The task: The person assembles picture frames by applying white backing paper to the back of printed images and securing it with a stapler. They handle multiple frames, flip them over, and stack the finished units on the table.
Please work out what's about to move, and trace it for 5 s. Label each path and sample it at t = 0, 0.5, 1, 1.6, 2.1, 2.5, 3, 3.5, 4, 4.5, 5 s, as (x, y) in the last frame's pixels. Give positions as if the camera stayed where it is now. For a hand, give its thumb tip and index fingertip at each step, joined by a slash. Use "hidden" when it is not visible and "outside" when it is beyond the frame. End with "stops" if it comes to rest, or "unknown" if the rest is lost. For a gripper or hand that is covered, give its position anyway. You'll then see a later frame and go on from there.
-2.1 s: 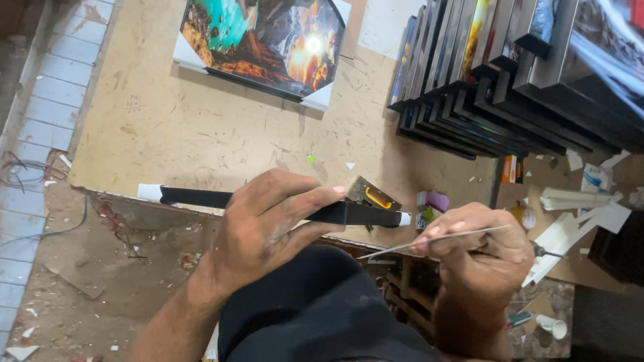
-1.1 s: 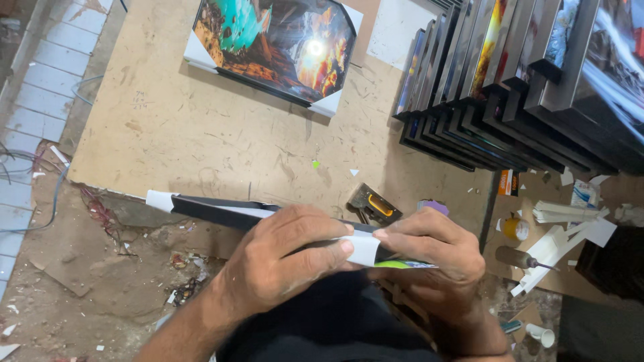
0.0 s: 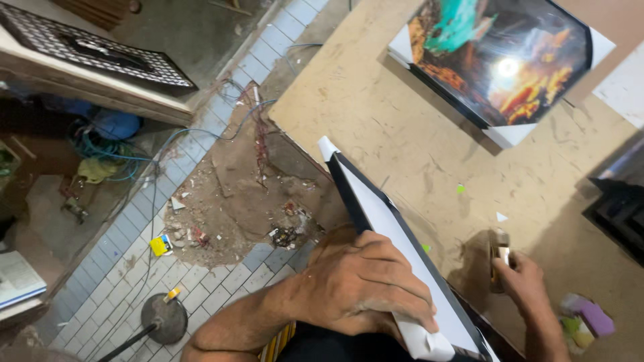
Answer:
black picture frame with blue tree and moon print: (402, 251) (387, 250) (390, 256) (436, 250) (458, 184) (476, 126) (525, 38) (514, 42) (509, 38) stops
metal staple gun with yellow trim: (500, 259) (439, 352) (443, 314) (522, 271) stops
white paper corner protector: (425, 340) (374, 360) (376, 358) (395, 265) (579, 187) (608, 125) (630, 41) (622, 46) (626, 39) stops
left hand: (397, 335)/(419, 317) (380, 358)/(398, 333) (377, 353)/(389, 328) (416, 294)/(417, 244) (370, 161)/(340, 122) (386, 103)/(387, 92) (463, 43)/(450, 14) (430, 29)/(430, 22) (471, 93)/(456, 52) outside outside
right hand: (490, 252)/(493, 252) outside (453, 328)/(436, 323) (586, 296)/(567, 257) (569, 273)/(573, 261) (572, 174)/(564, 165) (615, 51)/outside (541, 127)/(556, 127) (519, 191)/(560, 179) (582, 338)/(610, 338) outside

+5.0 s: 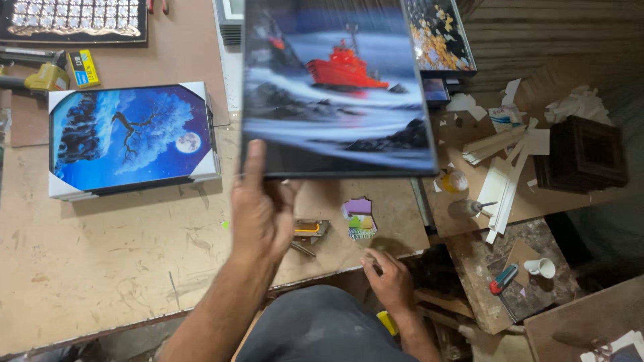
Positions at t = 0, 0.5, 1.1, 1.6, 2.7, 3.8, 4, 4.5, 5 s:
black picture frame with red ship print: (337, 80) (182, 249) (146, 314) (97, 303) (90, 311) (126, 332) (125, 336) (115, 337) (137, 328)
metal staple gun with yellow trim: (307, 231) (307, 231) (307, 231) (307, 231) (307, 231) (286, 239) (256, 268) outside (251, 282)
white paper corner protector: hidden hidden hidden (221, 250) (130, 313) outside outside outside outside
left hand: (251, 152)/(257, 143) (50, 343)/(30, 314) (122, 345)/(100, 312) (123, 300)/(80, 266) (120, 336)/(85, 323) outside outside outside outside
right hand: (362, 258)/(367, 247) (351, 241)/(349, 221) (343, 238)/(345, 232) (238, 251)/(242, 238) (140, 299)/(150, 298) (272, 253)/(274, 238) (240, 280)/(246, 279) outside/(213, 359) (226, 296)/(246, 288)

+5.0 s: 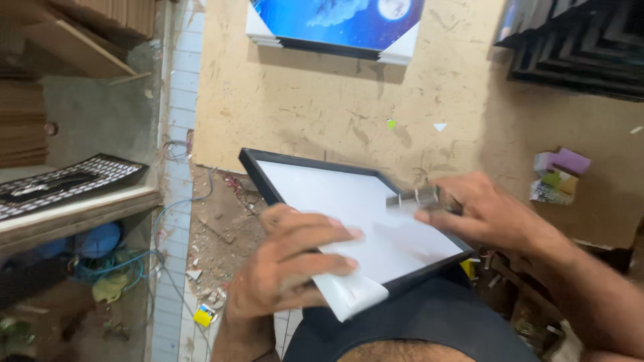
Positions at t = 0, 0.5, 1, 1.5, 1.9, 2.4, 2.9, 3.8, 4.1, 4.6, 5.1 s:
black picture frame with red ship print: (352, 219) (339, 201) (360, 206) (338, 189) (319, 191) (287, 201) (293, 205) (327, 212) (331, 216) (315, 231) (308, 234)
metal staple gun with yellow trim: (421, 200) (474, 176) (473, 170) (473, 170) (473, 170) (473, 170) (473, 170) (473, 170) (462, 167) (444, 175) (397, 302)
white paper corner protector: (350, 295) (277, 225) (353, 258) (488, 207) (467, 231) hidden hidden hidden (458, 256) (415, 254) hidden
white paper corner protector: hidden hidden hidden hidden (557, 181) (409, 231) (387, 219) (392, 284) (342, 292) (342, 315) (334, 329)
left hand: (335, 280)/(332, 251) (280, 156)/(274, 131) (288, 150)/(280, 131) (349, 237)/(359, 200) (388, 230)/(385, 183) (384, 241)/(354, 199) (376, 245)/(369, 238) (369, 285)/(390, 260) (337, 290)/(343, 270) (332, 323)/(337, 300) (333, 332)/(336, 308)
right hand: (425, 217)/(440, 215) (493, 180)/(532, 158) (578, 192)/(580, 176) (562, 181)/(564, 176) (590, 207)/(589, 197) (425, 226)/(451, 225) (426, 241)/(448, 238) (382, 247)/(409, 266) (441, 169)/(455, 160) (428, 185)/(428, 182) (380, 316)/(411, 302)

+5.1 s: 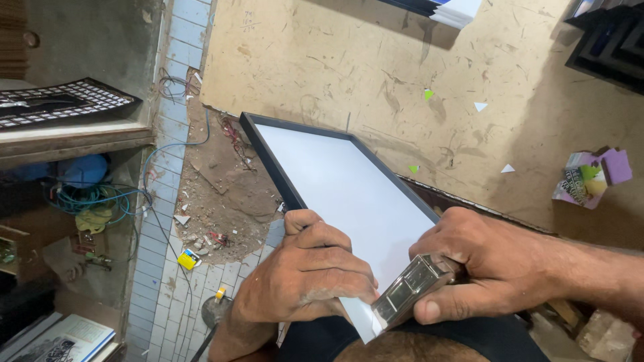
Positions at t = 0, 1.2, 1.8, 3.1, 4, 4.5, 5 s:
black picture frame with red ship print: (342, 206) (393, 195) (386, 185) (404, 193) (425, 203) (468, 215) (461, 231)
metal staple gun with yellow trim: (413, 289) (500, 162) stops
white paper corner protector: hidden (530, 243) (468, 162) hidden hidden hidden (519, 188)
white paper corner protector: (362, 318) (448, 280) (586, 217) hidden hidden hidden hidden
white paper corner protector: hidden hidden hidden (519, 243) (504, 223) (517, 282) (473, 295)
left hand: (360, 321)/(368, 295) (301, 127)/(291, 114) (300, 195)/(295, 169) (489, 253)/(516, 189) (490, 259)/(518, 242) (492, 292)/(511, 268) (446, 309)/(482, 285)
right hand: (425, 315)/(450, 299) (582, 182)/outside (580, 184)/(609, 171) (516, 236)/(570, 234) (523, 254)/(579, 252) (532, 264)/(513, 258) (482, 180)/(485, 185)

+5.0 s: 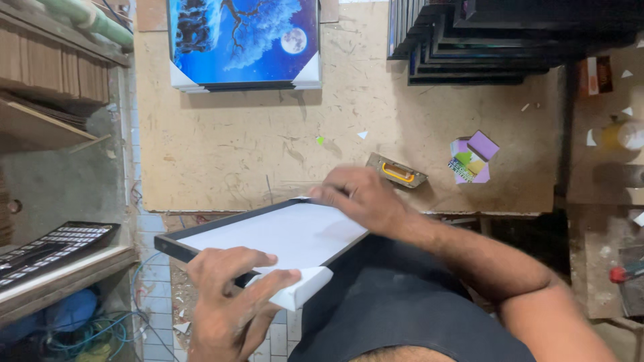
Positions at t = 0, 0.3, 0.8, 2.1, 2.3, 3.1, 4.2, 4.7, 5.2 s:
black picture frame with red ship print: (272, 241) (269, 251) (256, 275) (275, 266) (280, 252) (296, 241) (234, 248) (246, 249) (262, 249)
metal staple gun with yellow trim: (396, 173) (382, 171) (361, 188) (377, 160) (390, 168) (396, 170) stops
white paper corner protector: (302, 198) (290, 197) (253, 215) (274, 208) (288, 201) (181, 253) (150, 270) (159, 262) (173, 245)
white paper corner protector: hidden (381, 222) (336, 241) (371, 227) (385, 222) hidden hidden hidden hidden
white paper corner protector: (297, 286) (291, 320) (292, 342) (302, 324) (307, 302) (406, 224) hidden hidden hidden
white paper corner protector: hidden hidden hidden hidden hidden (458, 167) (321, 231) (339, 253) (366, 294)
left hand: (288, 305)/(289, 274) (280, 326)/(284, 305) (281, 351)/(285, 328) (201, 262)/(174, 255) (186, 247)/(168, 238) (267, 266)/(245, 240) (321, 240)/(266, 227) (335, 274)/(303, 253) (352, 313)/(345, 282)
right hand: (322, 198)/(335, 200) (375, 190)/(385, 168) (358, 204)/(352, 195) (369, 178)/(380, 160) (383, 180)/(400, 152) (459, 158)/(462, 154) (366, 224)/(372, 208) (359, 251)/(357, 233) (350, 250)/(385, 263)

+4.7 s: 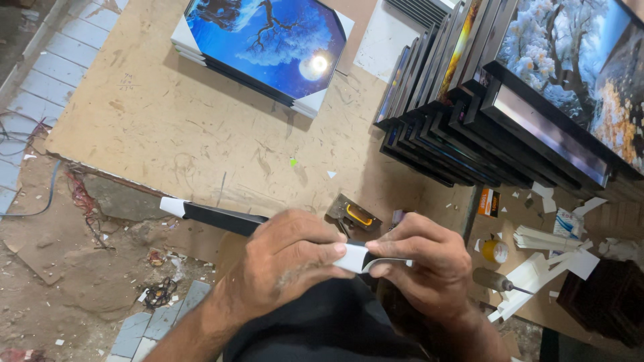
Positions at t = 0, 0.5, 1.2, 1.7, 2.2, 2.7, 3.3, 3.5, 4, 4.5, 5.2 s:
black picture frame with red ship print: (272, 227) (278, 233) (287, 252) (280, 268) (257, 270) (259, 271) (282, 249) (288, 232) (276, 170) (251, 79) (270, 1)
metal staple gun with yellow trim: (354, 216) (354, 216) (346, 211) (356, 250) (325, 326) (329, 329) (344, 201) (358, 201) stops
white paper corner protector: (172, 206) (188, 195) (184, 191) (172, 202) (170, 210) (175, 210) (164, 195) (169, 175) (163, 117) (145, 91) (187, 8)
white paper corner protector: hidden hidden (278, 210) (267, 216) (262, 218) (265, 218) (274, 208) (269, 197) (290, 171) (303, 154) (317, 68)
white paper corner protector: hidden hidden (397, 288) (381, 299) hidden hidden (386, 283) (390, 263) (358, 131) (339, 53) outside
white paper corner protector: (357, 258) (358, 305) (320, 319) (306, 344) outside outside (263, 304) (266, 264) (290, 147) outside outside
left hand: (348, 276)/(341, 247) (347, 319)/(363, 284) (307, 334)/(318, 302) (294, 359)/(301, 328) outside/(290, 343) outside/(292, 344) (247, 315)/(253, 286) (253, 270)/(260, 245) (196, 140)/(138, 78) (162, 66)/(164, 58) (206, 20)/outside
right hand: (368, 263)/(372, 247) (346, 263)/(366, 285) (336, 224)/(347, 210) (358, 257)/(347, 262) (347, 332)/(351, 325) (349, 340)/(356, 330) (333, 207)/(349, 200) (366, 199)/(361, 191) (345, 201)/(352, 185) (319, 118)/(324, 116) (297, 63)/(331, 57)

